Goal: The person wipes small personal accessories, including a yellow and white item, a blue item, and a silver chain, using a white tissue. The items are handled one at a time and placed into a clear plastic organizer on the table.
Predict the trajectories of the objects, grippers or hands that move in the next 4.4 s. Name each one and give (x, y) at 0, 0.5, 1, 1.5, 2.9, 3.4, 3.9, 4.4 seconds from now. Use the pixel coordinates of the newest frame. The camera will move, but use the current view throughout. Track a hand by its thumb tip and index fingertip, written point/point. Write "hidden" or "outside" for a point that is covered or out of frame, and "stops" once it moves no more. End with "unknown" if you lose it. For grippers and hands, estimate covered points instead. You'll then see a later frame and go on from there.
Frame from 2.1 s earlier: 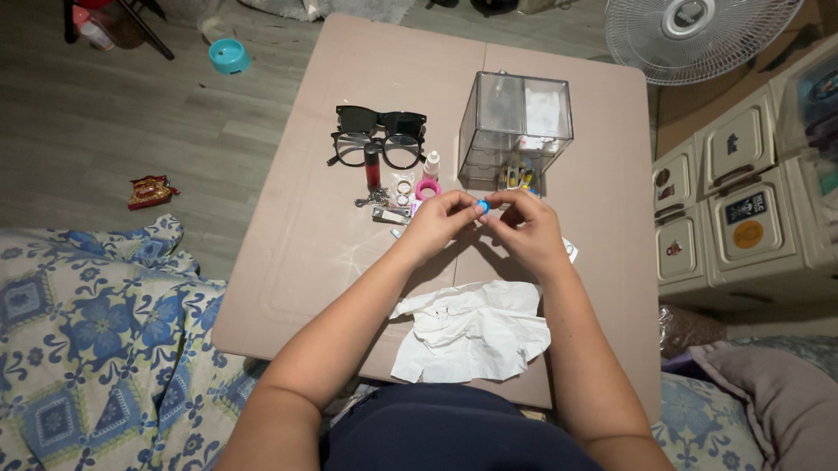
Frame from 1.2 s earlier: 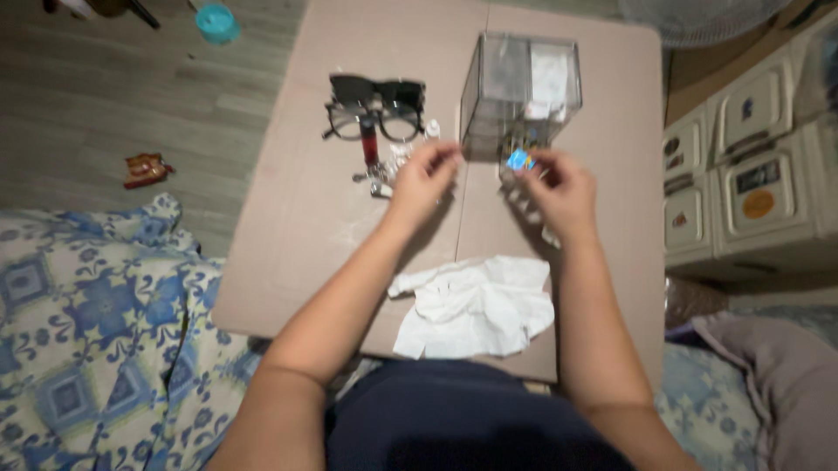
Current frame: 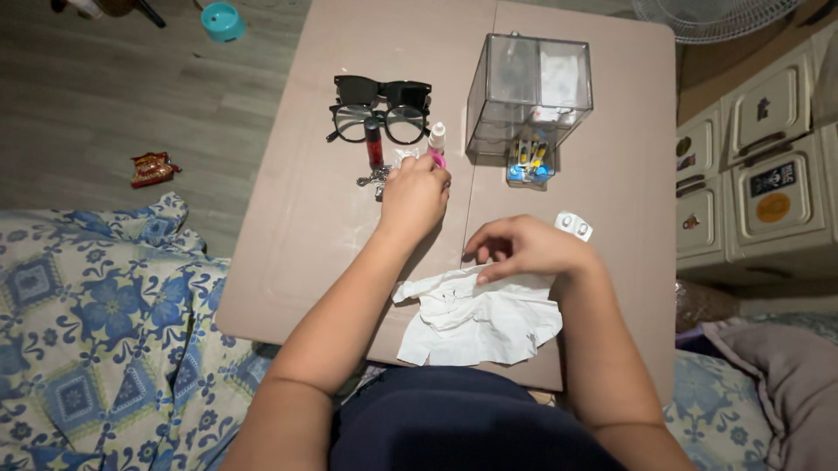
white tissue: (479, 317) (483, 312) (485, 264) (493, 248) (493, 251) (492, 249) (494, 245) (491, 237)
small yellow and white item: hidden hidden (488, 180) (497, 175) (505, 176) (498, 166) (502, 173) (499, 175)
left hand: (446, 190)/(446, 181) (422, 194)/(421, 187) (477, 184)/(475, 176) (491, 190)/(488, 187) (494, 186)/(493, 175) (488, 180)/(487, 164) (492, 188)/(495, 167) (488, 186)/(488, 172)
right hand: (484, 284)/(470, 258) (481, 273)/(480, 265) (490, 216)/(488, 210) (507, 192)/(508, 183) (509, 193)/(509, 182) (506, 192)/(507, 186) (507, 193)/(507, 186) (506, 189)/(500, 182)

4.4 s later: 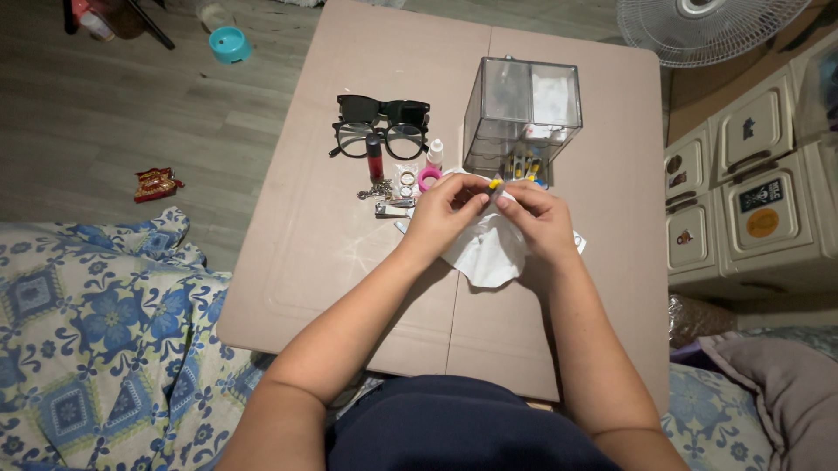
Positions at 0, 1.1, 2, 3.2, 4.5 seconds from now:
white tissue: (488, 249) (491, 253) (506, 255) (474, 252) (479, 243)
small yellow and white item: (495, 188) (491, 183) (487, 191) (473, 180) (481, 188)
left hand: (485, 199)/(485, 186) (482, 196)/(484, 185) (483, 197)/(486, 190) (470, 184)/(469, 174) (474, 188)/(479, 182)
right hand: (502, 203)/(496, 195) (505, 201)/(507, 202) (527, 179)/(529, 193) (486, 215)/(488, 181) (490, 208)/(492, 175)

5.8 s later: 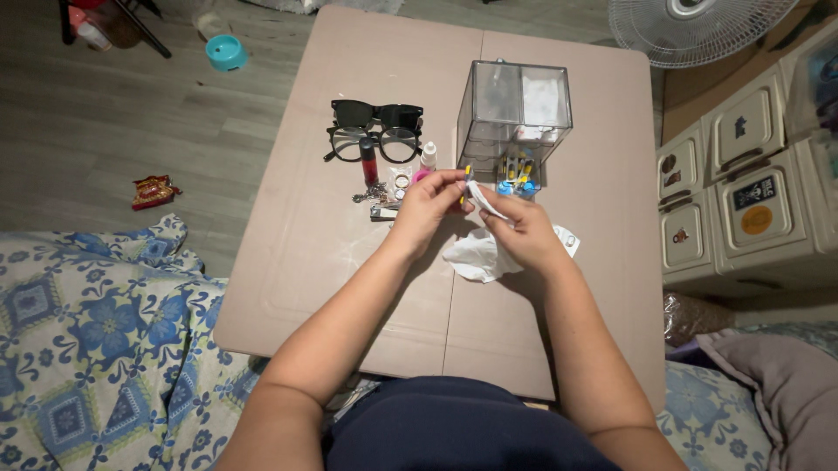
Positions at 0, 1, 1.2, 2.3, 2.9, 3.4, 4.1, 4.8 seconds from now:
small yellow and white item: (466, 184) (469, 186) (468, 185) (472, 189) (471, 192) (466, 186) (473, 193) (484, 185)
right hand: (485, 215)/(478, 188) (490, 214)/(480, 186) (490, 215)/(480, 187) (491, 211)/(485, 187) (492, 214)/(482, 190) (487, 220)/(474, 200) (495, 203)/(496, 194) (494, 201)/(494, 177)

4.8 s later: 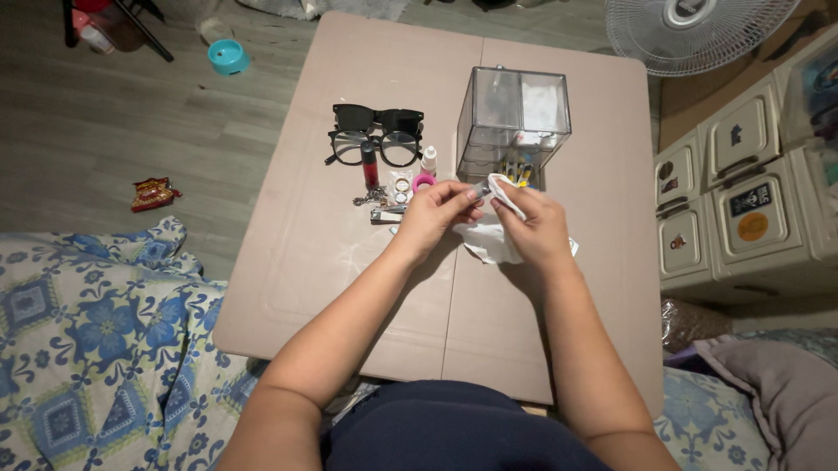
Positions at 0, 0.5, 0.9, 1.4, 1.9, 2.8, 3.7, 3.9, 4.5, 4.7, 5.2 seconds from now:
white tissue: (490, 238) (487, 242) (482, 241) (483, 244) (482, 245) (512, 228) (526, 234) (521, 224) (487, 238) stops
small yellow and white item: (486, 188) (485, 184) (480, 180) (476, 174) (459, 176) (507, 173) (505, 189) (499, 180) stops
left hand: (468, 193)/(476, 192) (466, 190)/(478, 188) (460, 186)/(473, 183) (463, 189)/(471, 181) (461, 188)/(462, 179) (474, 201)/(474, 190) (442, 203)/(439, 197) (439, 217)/(438, 207) (471, 210)/(474, 202) (475, 206)/(472, 195) (476, 206)/(476, 199)
right hand: (495, 205)/(495, 181) (483, 210)/(487, 179) (480, 214)/(480, 186) (479, 215)/(481, 187) (485, 221)/(482, 203) (525, 191)/(539, 183) (524, 197)/(533, 187) (527, 192)/(540, 180) (478, 216)/(485, 194) (481, 216)/(484, 200) (484, 212)/(490, 205)

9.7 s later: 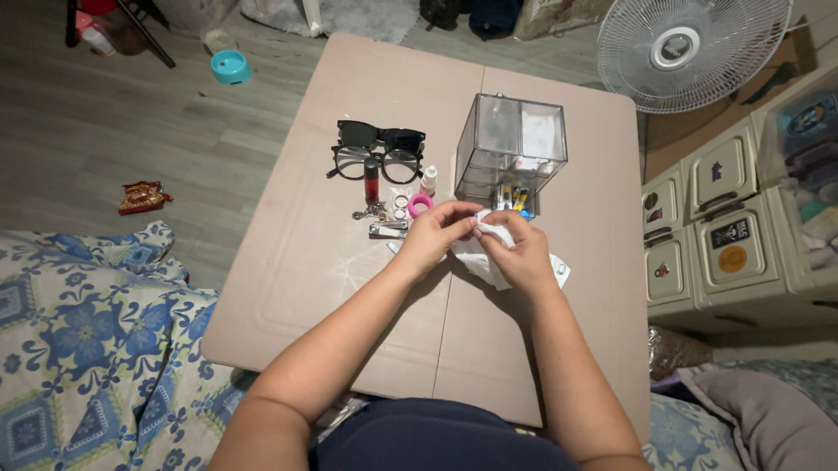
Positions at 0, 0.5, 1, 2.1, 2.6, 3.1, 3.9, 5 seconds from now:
white tissue: (483, 254) (482, 258) (483, 256) (502, 250) (513, 246) (486, 257) stops
small blue item: (475, 221) (482, 222) (475, 212) (509, 208) (508, 219) hidden hidden hidden
left hand: (471, 222)/(478, 210) (477, 225)/(478, 221) (471, 218)/(471, 217) (478, 218)/(480, 205) (433, 234)/(437, 226) (471, 206)/(476, 200) (471, 210)/(477, 206) (477, 218)/(480, 216)
right hand: (481, 233)/(486, 221) (493, 222)/(496, 215) (485, 233)/(487, 213) (513, 214)/(529, 203) (526, 210)/(538, 200) (486, 233)/(492, 215) (481, 233)/(487, 212) (489, 230)/(494, 217)

